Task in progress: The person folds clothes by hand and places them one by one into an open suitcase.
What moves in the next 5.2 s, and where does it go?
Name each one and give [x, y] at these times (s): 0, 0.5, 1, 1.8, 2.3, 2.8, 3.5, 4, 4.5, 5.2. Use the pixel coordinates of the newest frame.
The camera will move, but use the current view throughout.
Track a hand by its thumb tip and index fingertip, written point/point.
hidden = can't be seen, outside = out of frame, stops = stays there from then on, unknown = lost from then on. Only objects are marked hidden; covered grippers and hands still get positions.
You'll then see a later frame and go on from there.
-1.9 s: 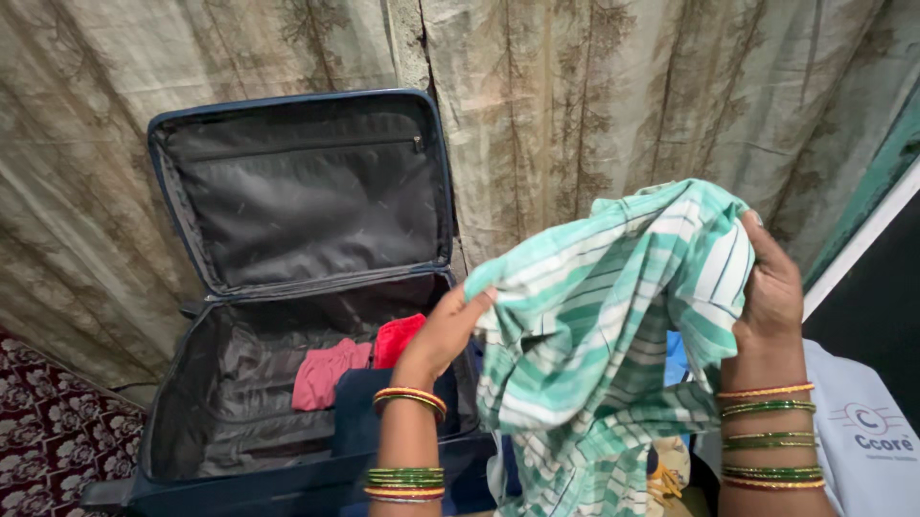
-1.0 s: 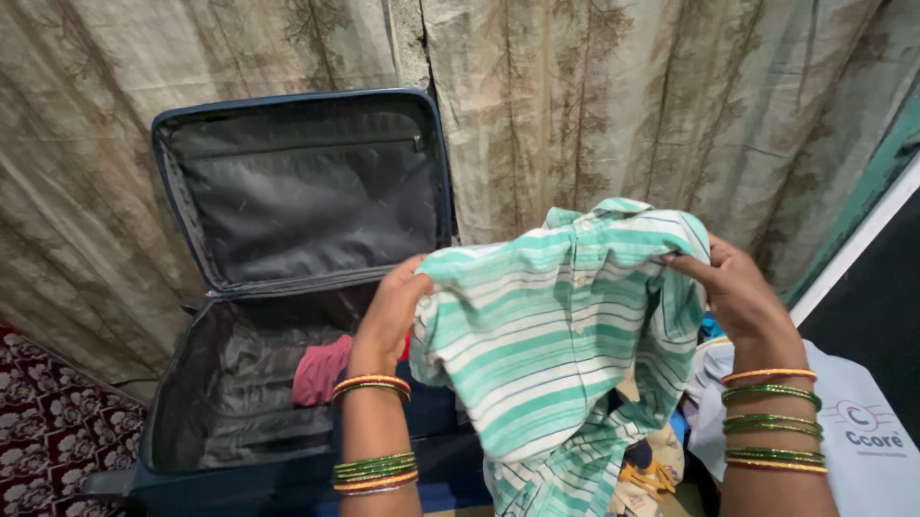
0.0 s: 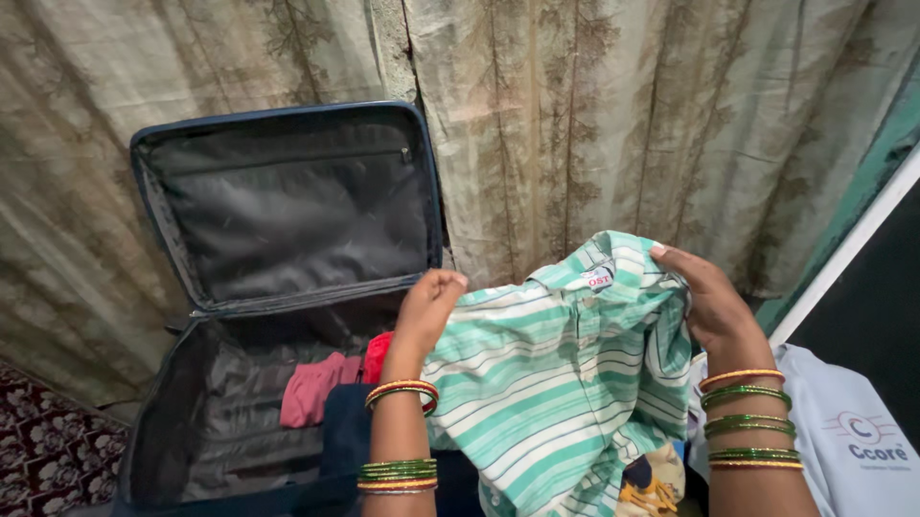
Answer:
green and white striped shirt: [561, 381] [552, 362] [550, 353] [547, 346] [557, 357] [558, 375] [560, 378] [561, 366] [555, 356] [544, 354]
left hand: [464, 278]/[466, 277] [470, 275]/[468, 270] [488, 278]/[475, 270] [472, 255]/[469, 253] [496, 265]/[474, 264] [507, 288]/[486, 278] [505, 289]/[487, 263] [518, 263]/[491, 254] [510, 244]/[496, 241] [529, 280]/[510, 244]
right hand: [660, 252]/[637, 254] [643, 246]/[634, 238] [627, 244]/[625, 238] [596, 259]/[596, 250] [606, 266]/[609, 256] [621, 277]/[623, 266] [613, 274]/[620, 266] [595, 259]/[607, 253] [570, 257]/[565, 251] [556, 255]/[542, 247]

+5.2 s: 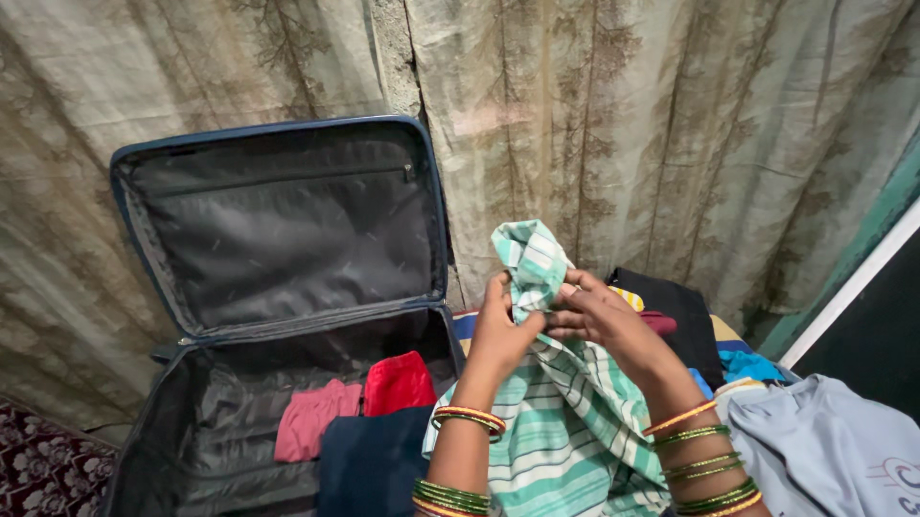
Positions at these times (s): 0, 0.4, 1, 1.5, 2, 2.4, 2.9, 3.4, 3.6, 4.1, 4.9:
green and white striped shirt: [558, 395] [556, 406] [532, 429] [507, 421] [541, 444] [585, 427] [636, 452] [610, 414] [629, 422] [602, 414] [597, 431]
left hand: [540, 313]/[519, 272] [509, 309]/[500, 270] [498, 368]/[459, 313] [420, 312]/[435, 296] [482, 364]/[483, 322] [475, 303]/[486, 281] [549, 398]/[544, 328] [495, 307]/[495, 283] [502, 308]/[489, 292] [474, 309]/[483, 291] [490, 344]/[497, 300]
right hand: [570, 289]/[555, 277] [557, 319]/[567, 269] [506, 339]/[503, 304] [521, 341]/[513, 328] [572, 307]/[550, 316] [665, 310]/[641, 272] [716, 306]/[671, 286] [685, 360]/[667, 301] [708, 329]/[673, 328] [661, 380]/[663, 300] [752, 319]/[667, 306]

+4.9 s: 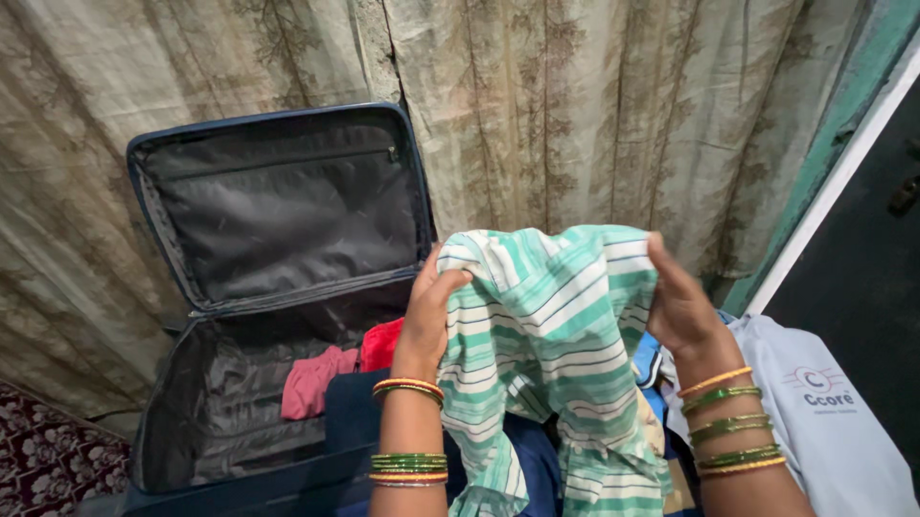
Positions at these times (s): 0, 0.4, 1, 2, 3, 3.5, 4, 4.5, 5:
green and white striped shirt: [553, 337] [552, 335] [580, 344] [591, 322] [544, 318] [559, 333] [595, 296] [642, 271] [643, 278]
left hand: [465, 275]/[470, 242] [489, 277]/[490, 233] [525, 270]/[519, 240] [516, 276]/[491, 267] [477, 255]/[513, 247] [494, 237]/[512, 229] [547, 260]/[543, 276] [575, 278]/[568, 269] [559, 265]/[542, 246]
right hand: [665, 235]/[605, 236] [635, 245]/[591, 251] [610, 271]/[587, 257] [620, 234]/[583, 234] [587, 219]/[572, 216] [577, 262]/[565, 250] [664, 207]/[634, 198] [770, 156]/[707, 149] [743, 180]/[683, 174]

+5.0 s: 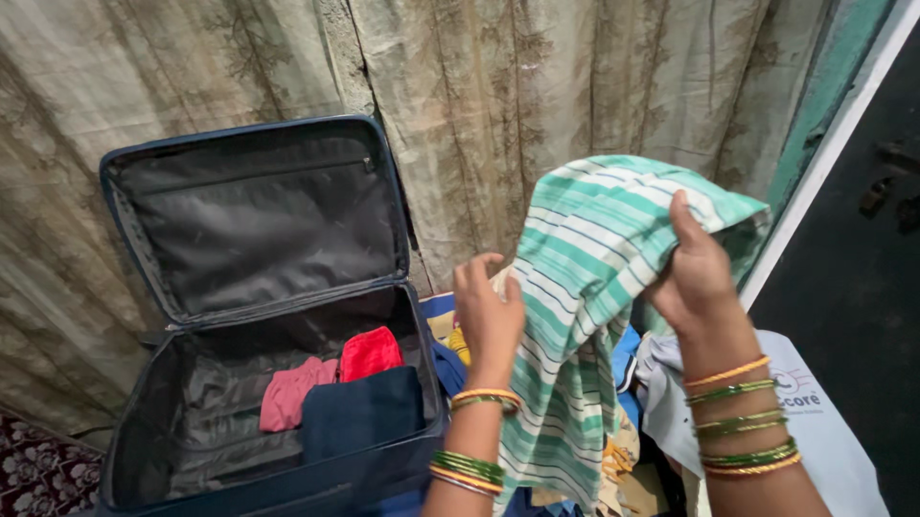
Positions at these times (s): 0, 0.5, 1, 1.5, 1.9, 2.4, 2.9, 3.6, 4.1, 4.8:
green and white striped shirt: [589, 287] [602, 284] [612, 237] [526, 269] [509, 285] [490, 333] [492, 316] [497, 306] [494, 319] [573, 264]
left hand: [511, 276]/[494, 257] [564, 323]/[551, 308] [579, 317]/[554, 300] [526, 291]/[464, 255] [492, 324]/[450, 279] [445, 298]/[420, 265] [464, 308]/[443, 261] [525, 318]/[465, 277] [459, 293]/[434, 272] [572, 330]/[512, 258]
right hand: [678, 191]/[624, 185] [672, 193]/[619, 179] [663, 155]/[607, 139] [536, 223]/[497, 214] [543, 224]/[497, 224] [493, 285]/[478, 301] [498, 316]/[520, 252] [514, 257]/[503, 235] [499, 272]/[478, 270] [588, 236]/[567, 227]

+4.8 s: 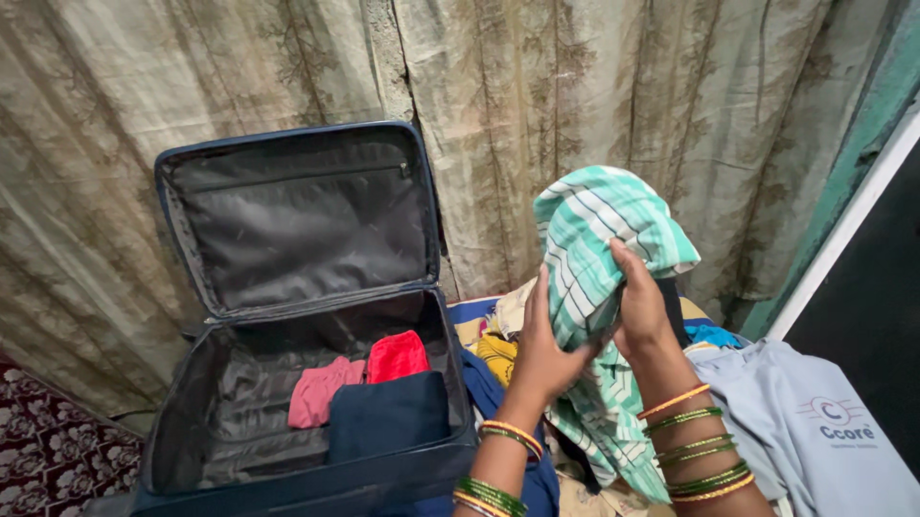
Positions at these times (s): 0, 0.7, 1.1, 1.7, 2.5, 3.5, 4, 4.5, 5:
green and white striped shirt: [604, 273] [581, 249] [559, 266] [507, 295] [538, 302] [498, 320] [465, 333] [427, 336] [398, 332]
left hand: [601, 340]/[540, 264] [535, 309]/[526, 293] [487, 307]/[494, 286] [475, 295]/[481, 275] [513, 314]/[521, 281] [421, 318]/[430, 303] [394, 333]/[400, 319] [388, 368]/[385, 350] [327, 351]/[342, 339]
right hand: [620, 245]/[597, 235] [609, 231]/[567, 212] [615, 264]/[595, 245] [567, 274]/[557, 266] [575, 273]/[563, 274] [563, 304]/[547, 302] [540, 303]/[529, 301] [441, 332]/[428, 336] [413, 338]/[416, 314]

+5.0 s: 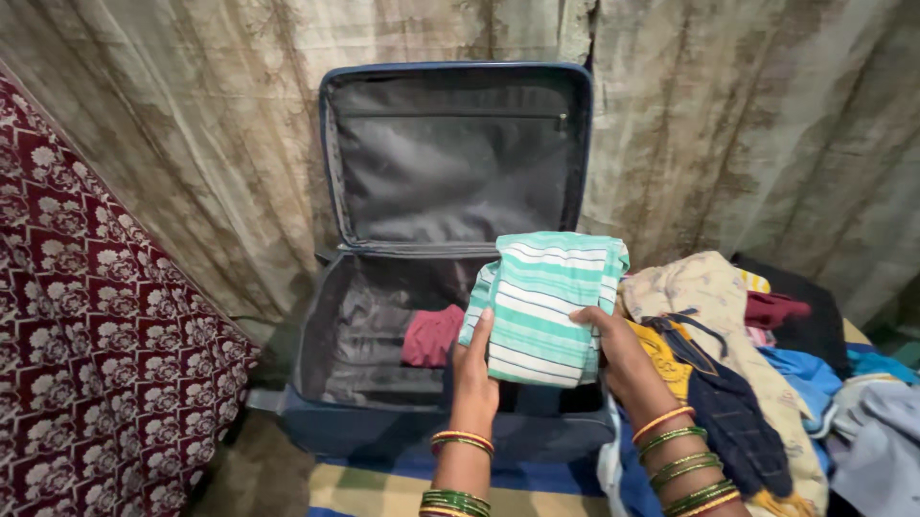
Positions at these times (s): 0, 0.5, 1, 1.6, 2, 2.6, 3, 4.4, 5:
green and white striped shirt: [549, 306] [473, 304] [440, 318] [439, 352] [415, 336] [400, 344] stops
dark navy patterned garment with mustard trim: [733, 416] [733, 416] [733, 416] [733, 416] [733, 416] [733, 416] [733, 416] [708, 440] [713, 406]
left hand: [487, 314]/[494, 302] [434, 295]/[439, 293] [411, 313]/[414, 307] [402, 342]/[393, 336] [374, 296]/[387, 294] [367, 307]/[389, 291] [452, 320]/[475, 303] [625, 345]/[633, 355] [646, 346]/[650, 350]
right hand: [577, 317]/[574, 291] [491, 303]/[494, 286] [457, 319]/[458, 312] [456, 353]/[472, 338] [496, 294]/[493, 299] [555, 298]/[549, 287] [667, 317]/[648, 304] [674, 379]/[684, 361] [719, 335]/[704, 330]

